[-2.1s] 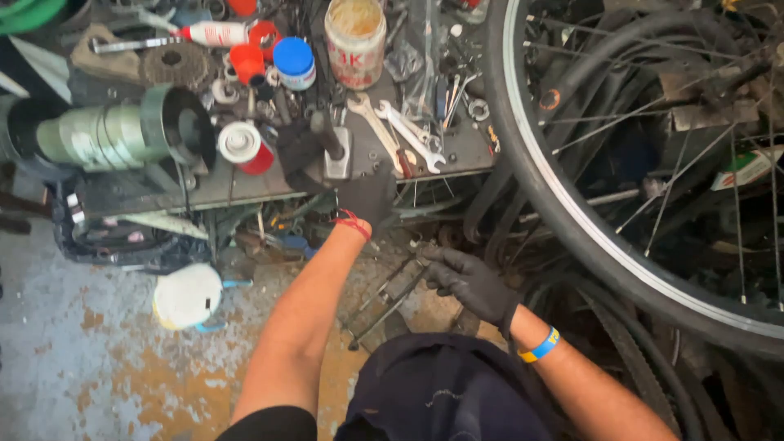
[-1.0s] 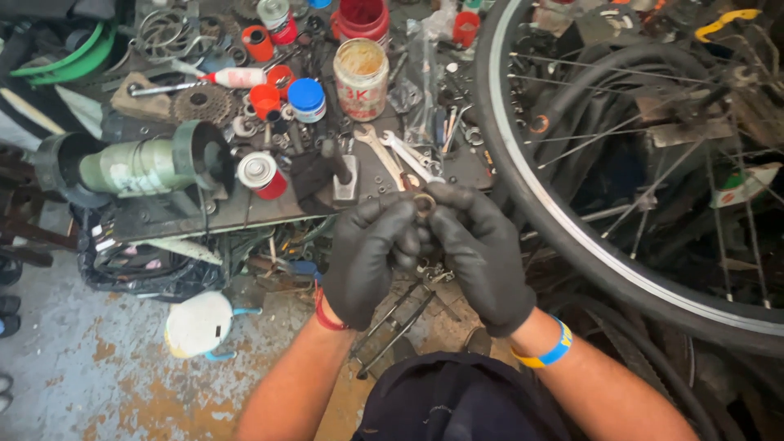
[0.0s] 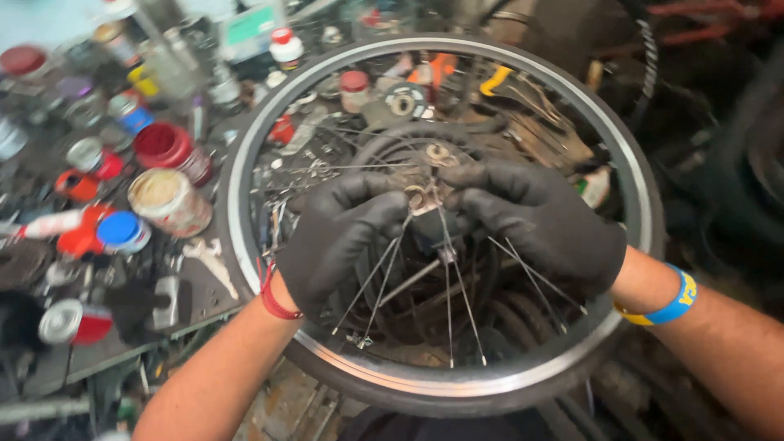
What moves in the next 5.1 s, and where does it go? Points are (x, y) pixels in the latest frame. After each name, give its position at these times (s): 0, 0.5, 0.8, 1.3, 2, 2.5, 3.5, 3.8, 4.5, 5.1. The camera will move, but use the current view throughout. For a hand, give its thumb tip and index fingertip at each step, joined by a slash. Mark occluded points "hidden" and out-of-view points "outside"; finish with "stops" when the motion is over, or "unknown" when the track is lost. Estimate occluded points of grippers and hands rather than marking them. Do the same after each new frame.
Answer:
small metal ring nut: (416, 200) hidden hidden hidden hidden outside outside outside hidden hidden
black cloth rag: (132, 309) (132, 309) (132, 309) (155, 298) (5, 376) outside outside outside outside outside
left hand: (402, 197)/(407, 200) (178, 318)/(183, 308) (96, 352)/(96, 364) (136, 302)/(134, 300) outside outside outside outside outside outside
right hand: (468, 198)/(444, 181) (233, 287)/(188, 238) outside (125, 402)/(123, 379) (111, 409)/(110, 387) outside outside/(401, 422) outside/(415, 419) (454, 422)/(446, 393) (452, 431)/(445, 400)

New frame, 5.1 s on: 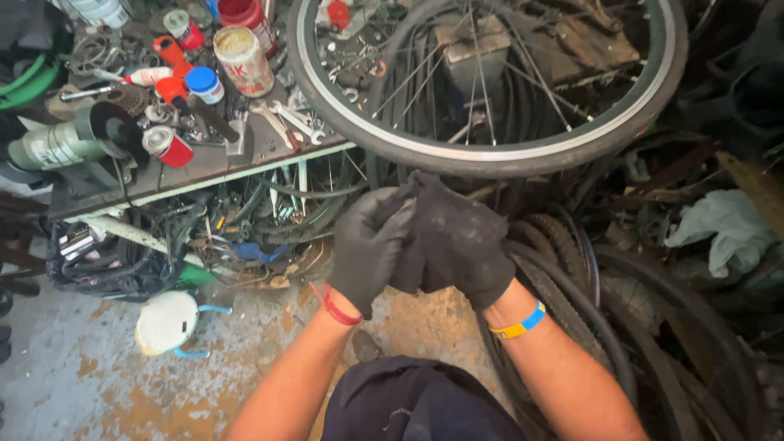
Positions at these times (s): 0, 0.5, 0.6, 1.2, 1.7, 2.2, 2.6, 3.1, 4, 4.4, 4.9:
small metal ring nut: hidden (412, 209) (410, 222) (399, 225) (389, 236) (414, 223) hidden hidden (388, 237) (297, 209) (148, 174)
black cloth rag: (447, 235) (444, 237) (444, 246) (433, 253) (426, 256) (420, 253) (433, 250) (438, 253) (440, 251) (396, 237) (300, 215)
left hand: (413, 206)/(408, 191) (410, 214)/(403, 204) (411, 227)/(401, 217) (388, 233)/(384, 228) (380, 220)/(388, 232) (365, 222)/(382, 220) (387, 231)/(387, 223) (387, 228)/(391, 234) (363, 240)/(356, 228) (291, 218)/(299, 210) (136, 186)/(140, 177)
right hand: (466, 239)/(463, 222) (458, 240)/(455, 223) (453, 249)/(451, 232) (436, 251)/(434, 234) (431, 251)/(429, 233) (427, 251)/(425, 234) (427, 252)/(425, 234) (431, 254)/(430, 236) (421, 252)/(420, 234) (385, 238)/(384, 220) (241, 179)/(241, 165)

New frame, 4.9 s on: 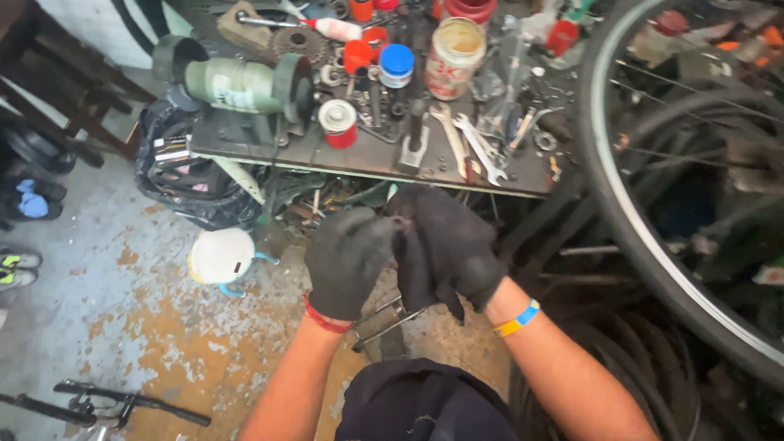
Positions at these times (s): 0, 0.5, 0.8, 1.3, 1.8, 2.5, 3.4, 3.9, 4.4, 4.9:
small metal ring nut: (399, 222) (322, 208) (353, 185) (434, 126) outside outside outside outside outside outside
black cloth rag: (437, 245) (356, 150) (352, 145) (359, 145) stops
left hand: (383, 232)/(387, 220) (316, 213)/(318, 210) (336, 184)/(338, 178) (424, 144)/(437, 131) outside outside outside outside outside outside
right hand: (410, 196)/(412, 178) (374, 148)/(384, 125) (371, 158)/(371, 141) (452, 115)/(447, 133) outside outside outside outside outside outside

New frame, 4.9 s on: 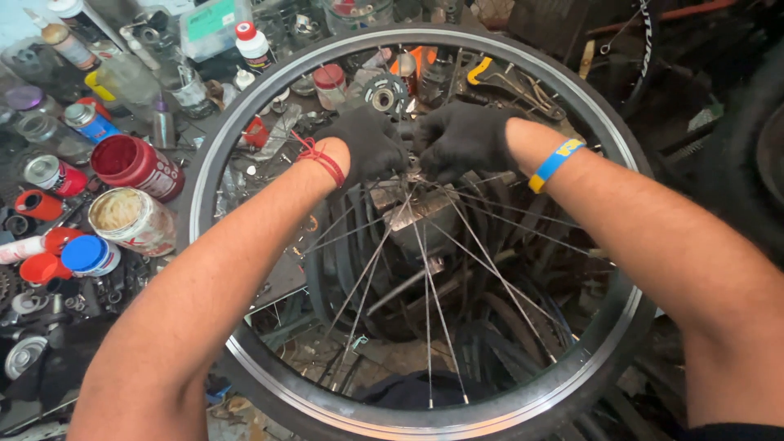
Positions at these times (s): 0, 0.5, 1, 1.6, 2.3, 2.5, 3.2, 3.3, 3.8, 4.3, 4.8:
left hand: (413, 159)/(400, 159) (406, 163)/(395, 163) (393, 173)/(382, 165) (407, 161)/(405, 154) (407, 165)/(410, 156) (409, 164)/(408, 154) (396, 174)/(402, 164) (398, 176)/(403, 169) (406, 183)/(397, 179) stops

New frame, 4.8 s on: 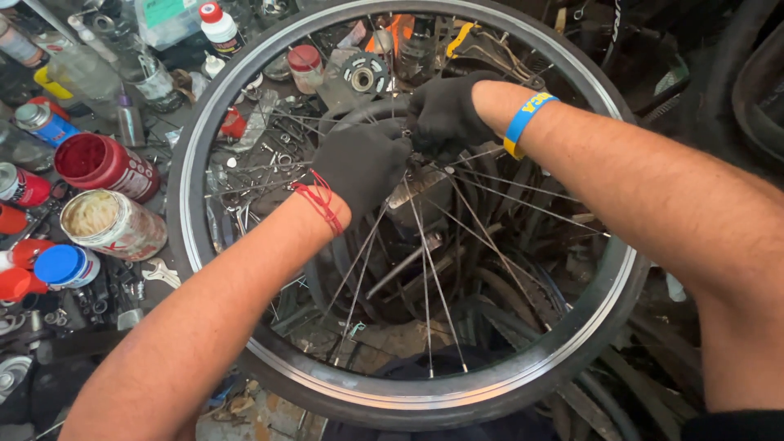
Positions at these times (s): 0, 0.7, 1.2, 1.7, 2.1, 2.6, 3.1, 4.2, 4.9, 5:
left hand: (399, 157)/(392, 156) (388, 153)/(396, 150) (385, 158)/(393, 153) (385, 142)/(400, 142) (386, 151)/(384, 150) (378, 152)/(379, 159) (377, 141)/(379, 148) (366, 154)/(378, 157) (404, 161)/(400, 148) (407, 167)/(398, 158)
right hand: (422, 139)/(409, 138) (421, 131)/(409, 138) (421, 135)/(421, 142) (426, 129)/(436, 130) (419, 123)/(413, 127) (441, 136)/(423, 132) (418, 123)/(409, 127) (421, 133)/(401, 121) (435, 137)/(402, 124) (436, 138)/(401, 135)

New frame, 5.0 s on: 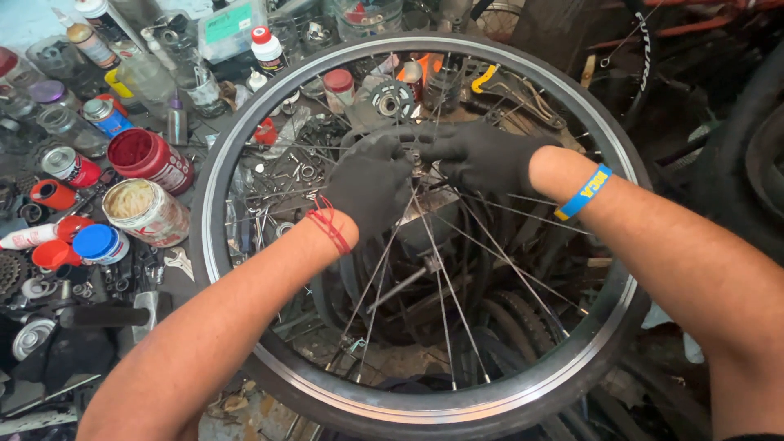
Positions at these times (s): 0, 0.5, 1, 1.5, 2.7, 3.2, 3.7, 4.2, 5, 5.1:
black cloth rag: (76, 352) (76, 352) (76, 352) (76, 352) (76, 352) (76, 352) (76, 352) (76, 352) (59, 352) (55, 358)
left hand: (415, 189)/(407, 180) (398, 188)/(409, 178) (411, 187)/(410, 181) (387, 148)/(404, 144) (390, 181)/(411, 171) (402, 185)/(407, 177) (416, 187)/(421, 167) (232, 234)/(258, 200) (73, 370)/(14, 346) (37, 356)/(18, 346)
right hand: (442, 165)/(410, 158) (432, 190)/(415, 176) (447, 159)/(424, 143) (443, 164)/(422, 150) (427, 180)/(397, 171) (428, 190)/(409, 182) (422, 170)/(414, 151) (453, 187)/(433, 172) outside/(127, 438) outside/(111, 440)

